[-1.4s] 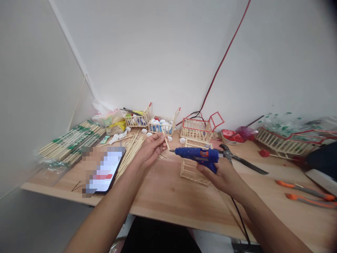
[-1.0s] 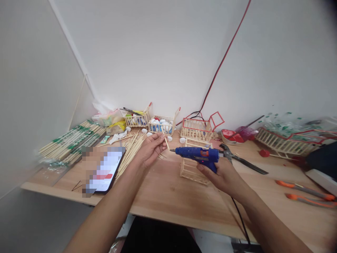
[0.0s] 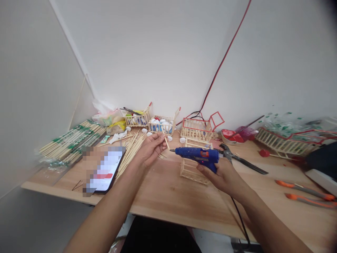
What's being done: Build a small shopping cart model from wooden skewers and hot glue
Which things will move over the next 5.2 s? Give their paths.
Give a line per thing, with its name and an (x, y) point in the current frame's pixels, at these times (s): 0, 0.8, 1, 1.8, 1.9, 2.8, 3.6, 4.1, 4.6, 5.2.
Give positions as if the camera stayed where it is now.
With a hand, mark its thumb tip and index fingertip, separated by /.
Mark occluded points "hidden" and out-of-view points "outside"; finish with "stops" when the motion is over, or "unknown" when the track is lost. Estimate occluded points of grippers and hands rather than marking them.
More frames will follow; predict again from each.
right hand: (197, 164)/(196, 165) (196, 165)/(195, 165) (196, 164)/(195, 164) (196, 164)/(197, 166) (196, 165)/(196, 165) (196, 165)/(197, 167) (196, 165)/(195, 165) (196, 165)/(195, 165) (196, 165)/(190, 158) (196, 164)/(192, 162)

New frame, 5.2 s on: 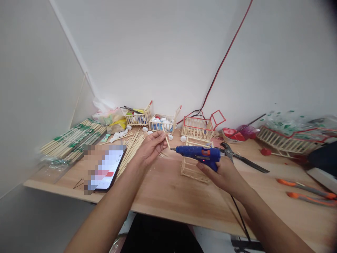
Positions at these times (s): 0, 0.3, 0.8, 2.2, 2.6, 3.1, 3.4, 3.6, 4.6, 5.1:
blue hot glue gun: (201, 154) (201, 154) (201, 154) (202, 154) (202, 154) (202, 154) (203, 153) (213, 148) (260, 161) (292, 179)
right hand: (197, 163)/(193, 160) (196, 162)/(191, 158) (196, 162)/(190, 157) (197, 163)/(189, 154) (197, 162)/(189, 152) (196, 163)/(189, 154) (197, 162)/(195, 161) (204, 155)/(205, 160) (261, 169)/(260, 161) (288, 184)/(296, 182)

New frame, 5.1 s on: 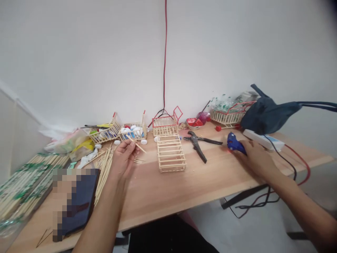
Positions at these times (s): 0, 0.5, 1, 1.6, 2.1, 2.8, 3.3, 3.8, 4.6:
blue hot glue gun: (235, 144) (244, 144) (244, 146) stops
short wooden skewer piece: (137, 145) (137, 145) (139, 143) (169, 130) (171, 135) stops
left hand: (137, 143)/(135, 143) (137, 143)/(135, 143) (139, 141)/(138, 142) (162, 129)/(164, 130) (166, 134)/(168, 137) (167, 137)/(168, 141) stops
right hand: (233, 148)/(238, 145) (244, 149)/(245, 139) (246, 142)/(243, 136) (179, 130)/(178, 138) (177, 132)/(172, 141) (178, 132)/(177, 144) stops

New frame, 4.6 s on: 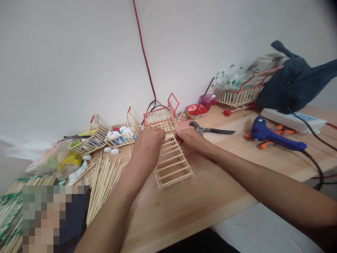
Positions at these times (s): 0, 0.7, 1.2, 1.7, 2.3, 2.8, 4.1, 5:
short wooden skewer piece: (167, 134) (160, 139) stops
left hand: (162, 139)/(161, 145) (134, 125)/(138, 127) (135, 141)/(139, 142) (141, 146)/(146, 146) (142, 146)/(146, 147) (142, 146)/(146, 146) (154, 142)/(158, 142) (154, 143)/(157, 144)
right hand: (175, 129)/(175, 144) (176, 126)/(172, 125) (156, 142)/(157, 143) (157, 143)/(159, 143) (156, 143)/(160, 142) (156, 143)/(160, 142) (168, 155)/(166, 140) (161, 162)/(159, 143)

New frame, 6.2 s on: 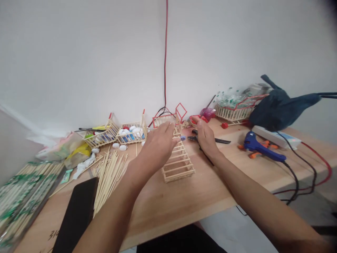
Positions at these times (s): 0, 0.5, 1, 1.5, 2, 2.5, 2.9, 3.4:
left hand: (178, 139)/(177, 127) (186, 159)/(175, 141) (187, 161)/(175, 140) (188, 155)/(176, 139) (187, 154)/(177, 139) (181, 161)/(170, 143) (181, 162)/(171, 143) (181, 158)/(171, 140)

